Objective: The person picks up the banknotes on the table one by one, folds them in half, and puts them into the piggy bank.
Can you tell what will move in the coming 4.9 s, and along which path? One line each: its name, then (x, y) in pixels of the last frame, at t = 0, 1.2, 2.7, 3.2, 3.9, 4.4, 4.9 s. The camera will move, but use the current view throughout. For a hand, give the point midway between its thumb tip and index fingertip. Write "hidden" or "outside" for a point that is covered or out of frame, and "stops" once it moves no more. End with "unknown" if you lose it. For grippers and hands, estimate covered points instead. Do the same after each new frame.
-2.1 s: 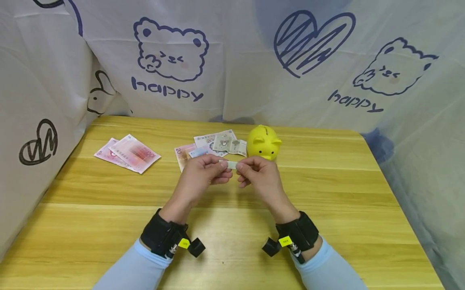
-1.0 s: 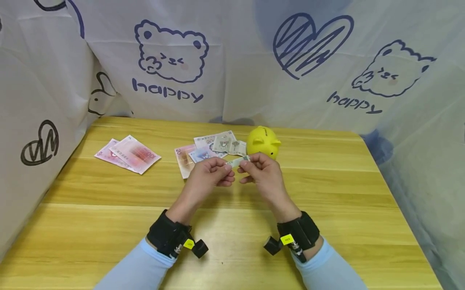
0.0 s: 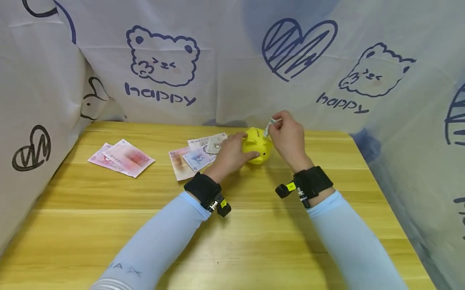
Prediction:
folded pale green banknote: (270, 126) (260, 123) hidden hidden hidden hidden hidden
creased gray-green banknote: (219, 144) (219, 144) (219, 144) (219, 144) (219, 144) (221, 148) (219, 158)
left hand: (250, 143) (250, 143) (250, 144) (251, 144) (224, 147) (224, 159) (214, 166)
right hand: (269, 123) (255, 123) (255, 134) (256, 133) (262, 137) (248, 153) (236, 165)

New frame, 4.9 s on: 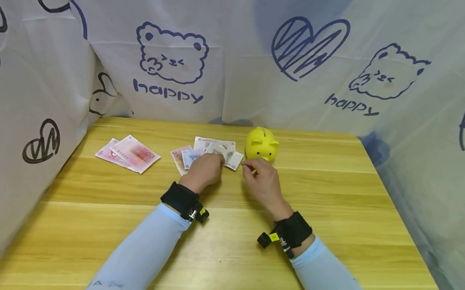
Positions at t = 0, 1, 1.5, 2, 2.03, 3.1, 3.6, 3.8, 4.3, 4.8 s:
creased gray-green banknote: (226, 157) (226, 154) (237, 155) (242, 156) (241, 156) (225, 163) (232, 163) (231, 160) (229, 168) (228, 168)
left hand: (219, 165) (221, 155) (228, 165) (225, 155) (225, 156) (217, 159) (224, 159) (222, 157) stops
right hand: (241, 165) (240, 161) (241, 157) (241, 159) (240, 159) (225, 173) (239, 161) stops

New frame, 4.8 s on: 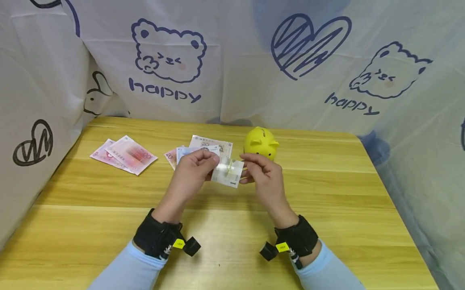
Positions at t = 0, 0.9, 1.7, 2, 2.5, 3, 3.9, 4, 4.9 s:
creased gray-green banknote: (227, 172) (226, 173) (223, 164) (221, 165) (233, 156) (230, 157) (230, 167) (230, 167) (230, 172)
left hand: (218, 159) (220, 161) (215, 156) (214, 156) (225, 165) (221, 159) (220, 157) (219, 155) (225, 167)
right hand: (240, 160) (226, 174) (230, 170) (232, 170) (241, 162) (236, 165) (240, 161) (240, 162) (234, 168)

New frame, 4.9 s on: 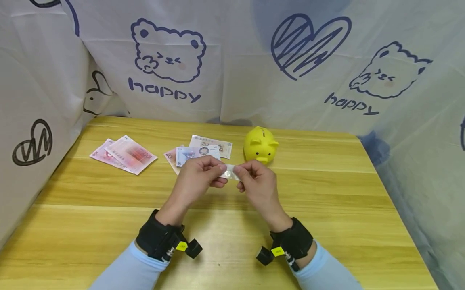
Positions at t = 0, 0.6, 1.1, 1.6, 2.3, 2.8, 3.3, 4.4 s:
creased gray-green banknote: (230, 172) (232, 162) (229, 164) (232, 162) (230, 162) (231, 164) stops
left hand: (225, 167) (221, 161) (223, 165) (219, 160) (219, 158) (222, 161) (229, 168) (223, 165)
right hand: (234, 168) (238, 165) (236, 166) (239, 163) (239, 162) (239, 160) (233, 168) (236, 164)

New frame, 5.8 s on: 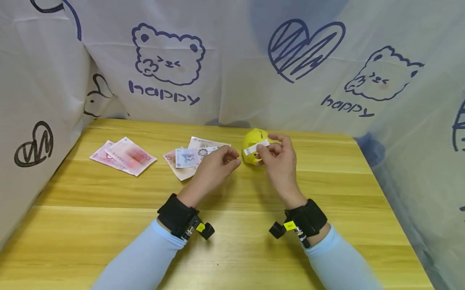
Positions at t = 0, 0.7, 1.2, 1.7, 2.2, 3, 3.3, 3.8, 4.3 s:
creased gray-green banknote: (256, 147) (271, 128) (268, 124) (265, 124) hidden hidden hidden hidden hidden
left hand: (238, 158) (252, 143) (251, 144) (250, 143) (249, 143) (249, 143) (250, 143) (249, 143) (225, 154)
right hand: (259, 141) (270, 122) (264, 121) (259, 124) (262, 121) (259, 132) (260, 134) (264, 131) (260, 137)

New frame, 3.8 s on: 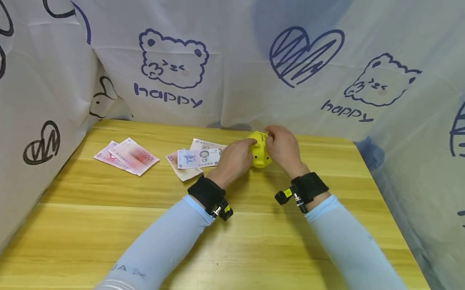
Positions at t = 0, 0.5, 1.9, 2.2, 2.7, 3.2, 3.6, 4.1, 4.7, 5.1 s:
blue 10-yuan banknote: (199, 158) (199, 158) (202, 160) (206, 163) (206, 162) (207, 165) (206, 163) (221, 162) (233, 157) (237, 161)
left hand: (250, 145) (226, 155) (209, 176) (208, 173) (201, 166) (199, 172) (197, 169) (215, 163) (238, 174) (226, 160)
right hand: (264, 133) (261, 139) (239, 165) (238, 167) (237, 169) (237, 169) (237, 169) (229, 169) (238, 168) (244, 165)

